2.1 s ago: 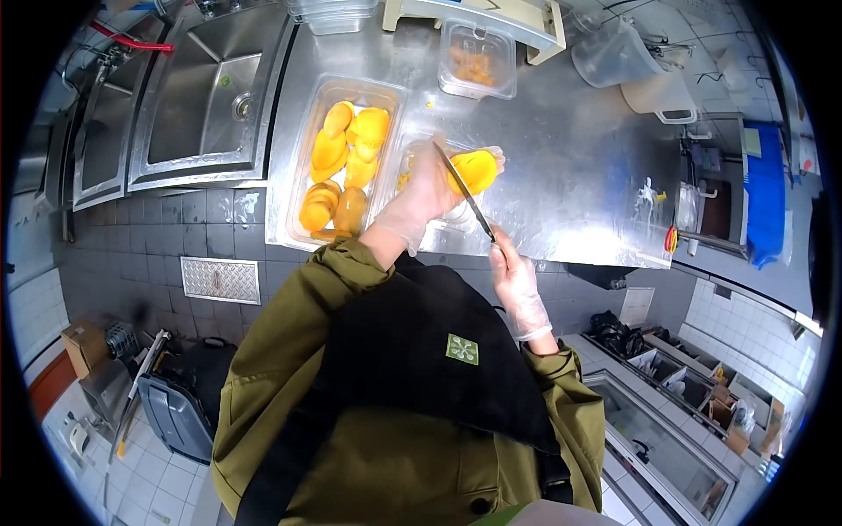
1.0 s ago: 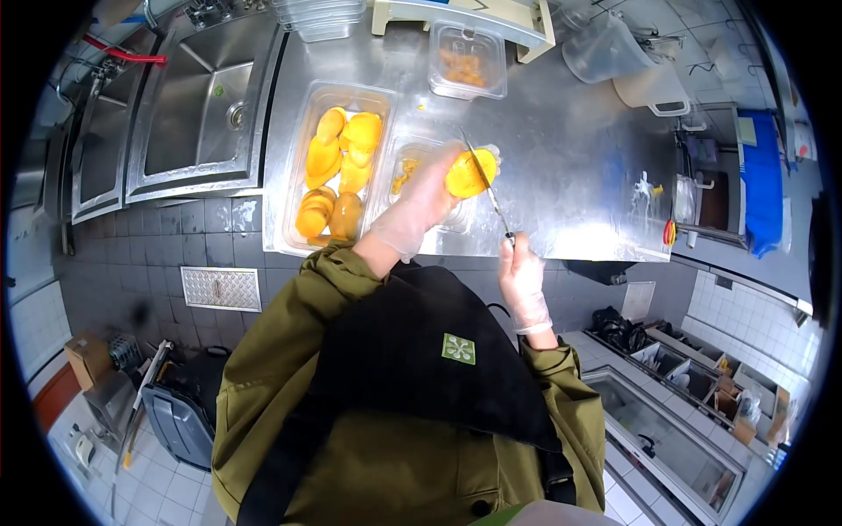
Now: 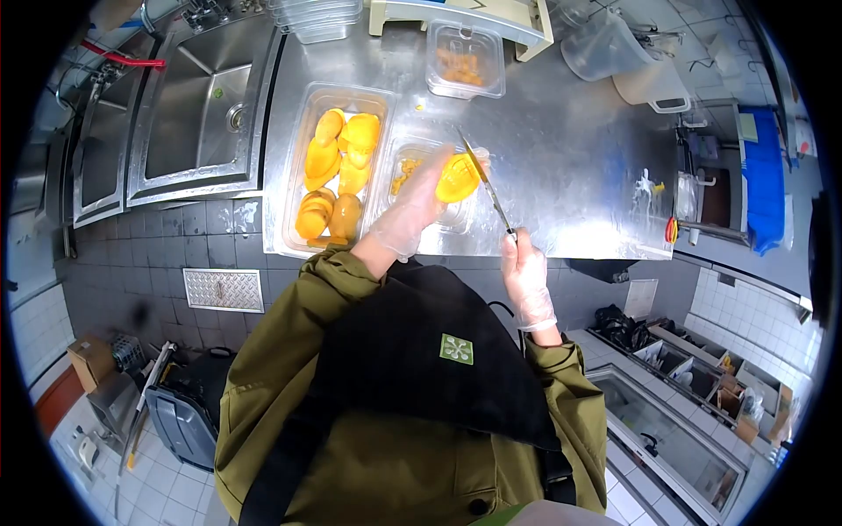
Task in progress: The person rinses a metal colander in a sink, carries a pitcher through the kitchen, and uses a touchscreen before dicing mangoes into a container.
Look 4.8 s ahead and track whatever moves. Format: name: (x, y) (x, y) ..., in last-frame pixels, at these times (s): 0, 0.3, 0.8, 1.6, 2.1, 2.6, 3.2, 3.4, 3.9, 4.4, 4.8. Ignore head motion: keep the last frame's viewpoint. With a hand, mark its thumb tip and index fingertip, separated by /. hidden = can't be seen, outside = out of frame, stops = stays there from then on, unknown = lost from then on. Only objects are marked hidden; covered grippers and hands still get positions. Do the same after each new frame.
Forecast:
kitchen knife with black handle: (489, 191) (485, 188) (499, 134) (476, 149) (446, 195) (454, 202) (448, 181) (456, 189) (426, 182) (428, 186) (423, 168)
yellow mango half: (459, 178) (458, 179) (455, 182) (452, 183) (446, 176) (450, 173) (445, 175) (444, 183) (438, 183) stops
left hand: (454, 144)/(477, 153) (454, 146)/(471, 157) (440, 146)/(467, 152) (445, 181)/(457, 174) (433, 172)/(437, 171) (440, 178)/(446, 176) (448, 193)/(447, 185) (442, 197)/(442, 190) (436, 197)/(439, 192) (426, 193)/(430, 192) (432, 199)/(434, 196)
right hand: (505, 239)/(511, 233) (499, 234)/(506, 231) (469, 172)/(468, 175) (474, 178)/(470, 189) (475, 224)/(469, 244) (474, 226)/(463, 245) (470, 221)/(470, 227) (472, 215)/(462, 222) (446, 212)/(451, 219) (454, 220)/(455, 228) (445, 200)/(445, 214)

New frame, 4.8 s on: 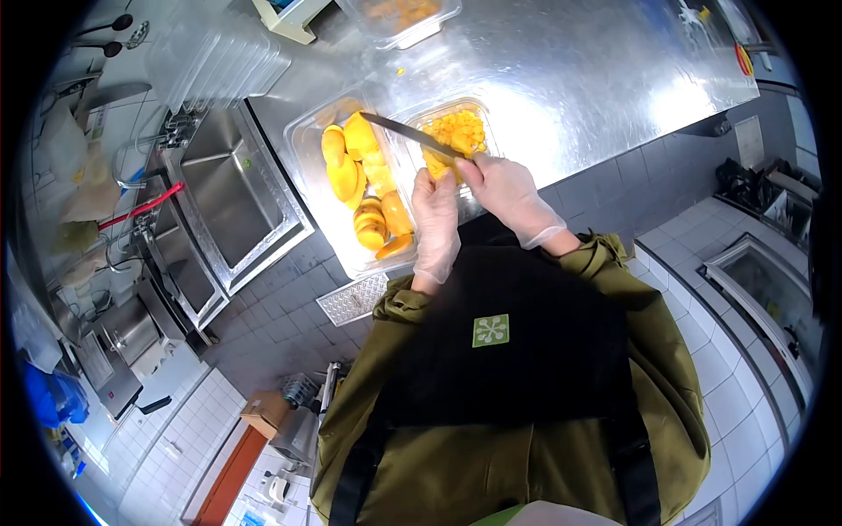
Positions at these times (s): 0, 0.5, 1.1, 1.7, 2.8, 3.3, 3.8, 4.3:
kitchen knife with black handle: (425, 141) (429, 160) (422, 148) (440, 154) (427, 153) (424, 146) (436, 160) (424, 153)
left hand: (449, 169)/(451, 163) (442, 164)/(446, 153) (444, 175)/(447, 171) (431, 163)/(428, 148) (440, 165)/(435, 147) (444, 168)/(443, 152) (436, 166)/(436, 147) (444, 173)/(447, 158)
right hand: (465, 161)/(479, 170) (472, 175)/(485, 180) (460, 168)/(482, 173) (488, 180)/(495, 182) (475, 173)/(492, 177) (476, 160)/(488, 161) (488, 173)/(494, 180) (472, 165)/(493, 168)

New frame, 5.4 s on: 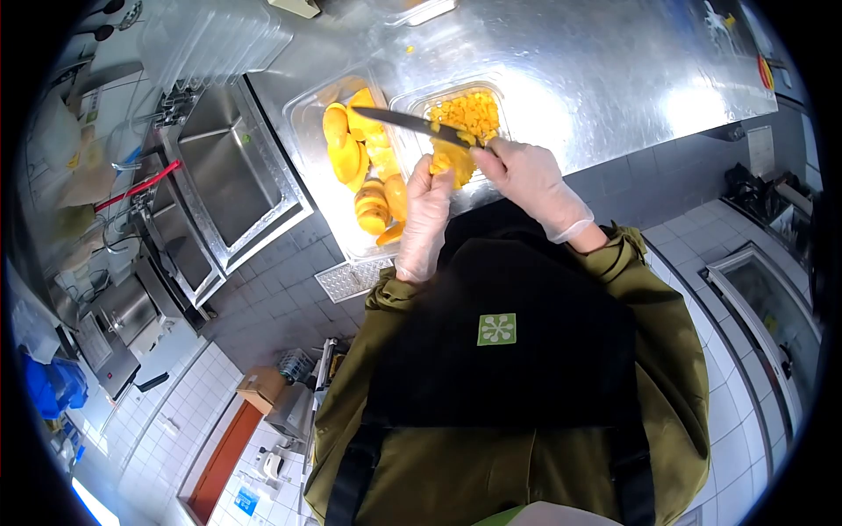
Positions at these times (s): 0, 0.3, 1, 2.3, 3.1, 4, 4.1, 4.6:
kitchen knife with black handle: (429, 128) (441, 97) (489, 94) (437, 129) (453, 140) (455, 144) (456, 146) (457, 133)
yellow mango half: (451, 158) (456, 155) (463, 147) (446, 154) (447, 154) (440, 153) (440, 145) (447, 154)
left hand: (450, 167)/(453, 155) (445, 163)/(447, 149) (450, 147)/(457, 132) (447, 156)/(447, 149) (455, 159)/(440, 131) (433, 143)/(431, 133) (432, 144)/(430, 132) (445, 155)/(439, 143)
right hand: (476, 151)/(498, 158) (486, 134)/(493, 136) (490, 137)/(486, 143) (484, 161)/(500, 162) (503, 169)/(508, 170) (510, 171)/(516, 167) stops

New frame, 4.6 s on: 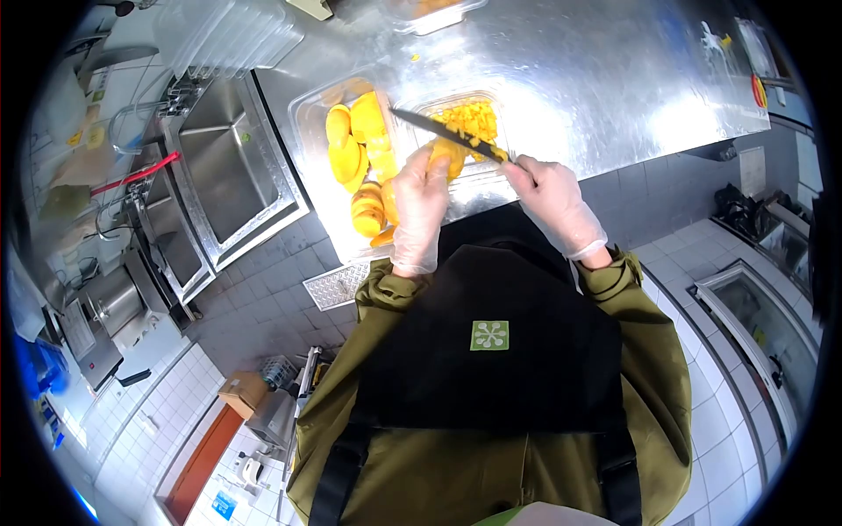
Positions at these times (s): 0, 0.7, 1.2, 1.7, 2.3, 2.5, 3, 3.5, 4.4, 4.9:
kitchen knife with black handle: (458, 137) (442, 143) (451, 124) (444, 154) (470, 124) (466, 137) (472, 146) (546, 164) (541, 168) (502, 150)
yellow mango half: (446, 158) (437, 157) (441, 158) (451, 151) (458, 156) (393, 143) (359, 108) stops
orange-yellow mango half: (338, 125) (338, 125) (338, 125) (338, 125) (338, 125) (338, 125) (338, 125) (338, 125) (337, 125) (382, 145)
left hand: (445, 157)/(440, 146) (436, 150)/(435, 139) (433, 152)/(434, 136) (432, 148)/(442, 133) (439, 152)/(444, 137) (391, 150)/(377, 139) (504, 187)/(508, 162) (474, 157)/(467, 138) (345, 123)/(334, 117) (367, 153)/(387, 111)
right hand: (504, 171)/(512, 168) (484, 170)/(497, 167) (486, 160)/(501, 164) (490, 180)/(502, 178) (504, 163)/(519, 168) (509, 169)/(524, 175) (513, 176)/(532, 176) (572, 194)/(594, 188) (569, 205)/(585, 203) (544, 210)/(543, 166)

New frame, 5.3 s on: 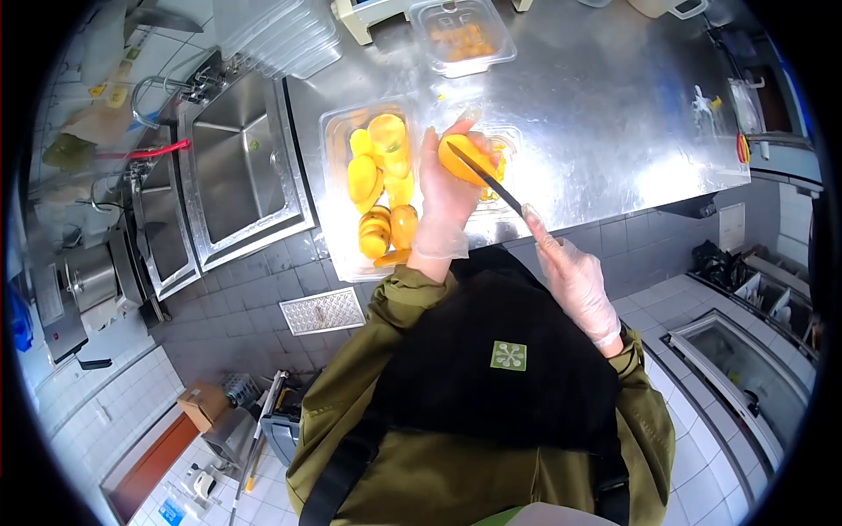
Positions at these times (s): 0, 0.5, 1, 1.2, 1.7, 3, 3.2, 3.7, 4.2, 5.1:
kitchen knife with black handle: (495, 185) (503, 199) (492, 196) (495, 200) (496, 201) (508, 206) (502, 198) (514, 210) (508, 187) (509, 188)
orange-yellow mango half: (466, 159) (446, 153) (464, 154) (458, 154) (462, 152) (469, 152) (471, 154) (464, 151) (474, 152) (466, 149)
left hand: (429, 133)/(465, 124) (406, 127)/(452, 131) (422, 124)/(468, 127) (416, 124)/(462, 129) (419, 123)/(466, 123) (421, 120)/(474, 122) (427, 119)/(479, 123) (416, 119)/(472, 124) (432, 118)/(482, 126) (415, 115)/(473, 121)
right hand: (545, 252)/(531, 216) (549, 266)/(540, 230) (545, 266)/(533, 229) (544, 264)/(531, 229) (548, 269)/(538, 231) (558, 272)/(548, 234) (555, 268)/(546, 230) (562, 270)/(550, 234) (559, 261)/(549, 219) (555, 256)/(548, 215)

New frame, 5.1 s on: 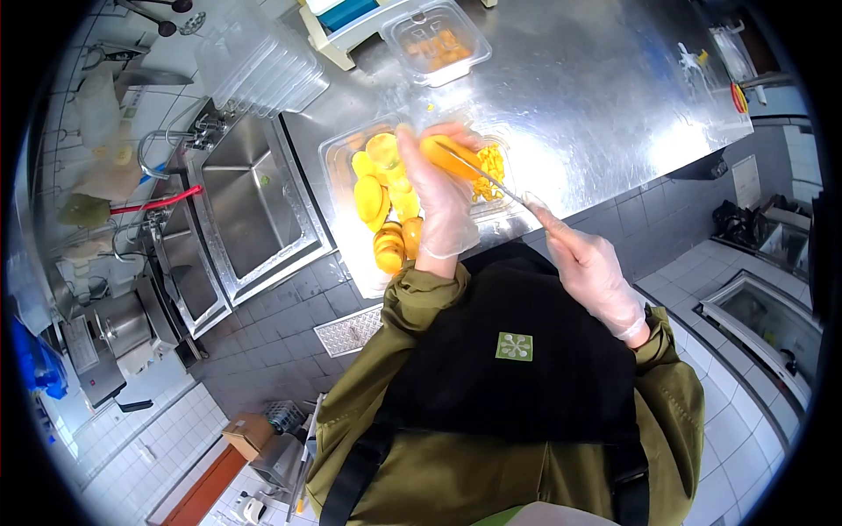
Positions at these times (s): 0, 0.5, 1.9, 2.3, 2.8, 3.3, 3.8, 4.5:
kitchen knife with black handle: (497, 185) (512, 191) (504, 167) (509, 165) (498, 163) (491, 170) (493, 164) (499, 152)
orange-yellow mango half: (450, 156) (445, 153) (477, 149) (488, 153) (481, 151) (478, 156) (474, 150) (476, 148)
left hand: (396, 133)/(452, 128) (394, 126)/(451, 128) (449, 142)/(471, 124) (452, 143)/(484, 124) (441, 145)/(470, 128) (442, 147)/(473, 131) (444, 140)/(475, 122) (438, 137)/(475, 117)
right hand: (555, 244)/(540, 205) (569, 253)/(555, 214) (546, 209)/(531, 181) (537, 199)/(547, 199) (527, 195)/(535, 192) (525, 197)/(533, 197) (528, 197)/(535, 196) (535, 189)/(545, 190)

